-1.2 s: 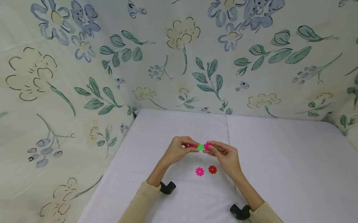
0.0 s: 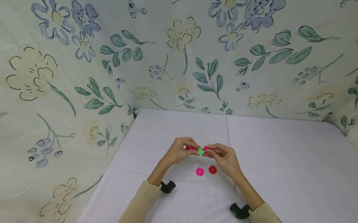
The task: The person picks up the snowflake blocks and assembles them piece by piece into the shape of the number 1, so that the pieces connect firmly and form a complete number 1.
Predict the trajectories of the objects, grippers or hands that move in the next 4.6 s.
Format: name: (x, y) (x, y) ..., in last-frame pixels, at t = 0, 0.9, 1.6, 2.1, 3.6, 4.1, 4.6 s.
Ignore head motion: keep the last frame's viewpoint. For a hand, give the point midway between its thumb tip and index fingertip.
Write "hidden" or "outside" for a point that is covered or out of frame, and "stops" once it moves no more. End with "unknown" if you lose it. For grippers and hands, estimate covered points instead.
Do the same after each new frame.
red snowflake block: (213, 170) (213, 170) (213, 170) (213, 170) (212, 169) (213, 168) (212, 159)
right hand: (210, 151) (211, 151) (211, 151) (217, 158) (213, 170) (215, 170) (215, 160)

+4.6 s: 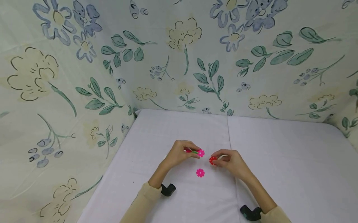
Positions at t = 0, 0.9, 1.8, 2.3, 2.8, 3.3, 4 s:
pink snowflake block: (201, 153) (202, 153) (205, 151) (201, 150) (198, 149) (194, 150) (192, 151)
red snowflake block: (213, 160) (209, 152) (210, 151) (206, 152) (203, 152) (199, 151) (198, 151)
right hand: (216, 161) (214, 153) (213, 153) (212, 150) (213, 150) (209, 166) (204, 171)

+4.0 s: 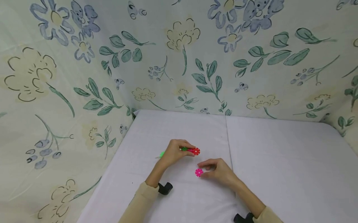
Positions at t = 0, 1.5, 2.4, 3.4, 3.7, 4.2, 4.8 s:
chain of connected snowflake blocks: (185, 149) (187, 149) (188, 150) (188, 164) (190, 168) (194, 161) (198, 164)
pink snowflake block: (191, 151) (193, 151) (195, 152) (203, 154) (204, 157) (199, 144) (201, 147)
red snowflake block: (196, 151) (199, 152) (201, 153) (208, 153) (208, 155) (202, 140) (204, 142)
pink snowflake block: (199, 172) (208, 153) (206, 152) (212, 149) (212, 150) (205, 134) (205, 136)
left hand: (198, 152) (201, 153) (203, 154) (206, 154) (206, 154) (202, 143) (203, 146)
right hand: (202, 171) (212, 154) (213, 153) (218, 150) (217, 151) (209, 150) (206, 149)

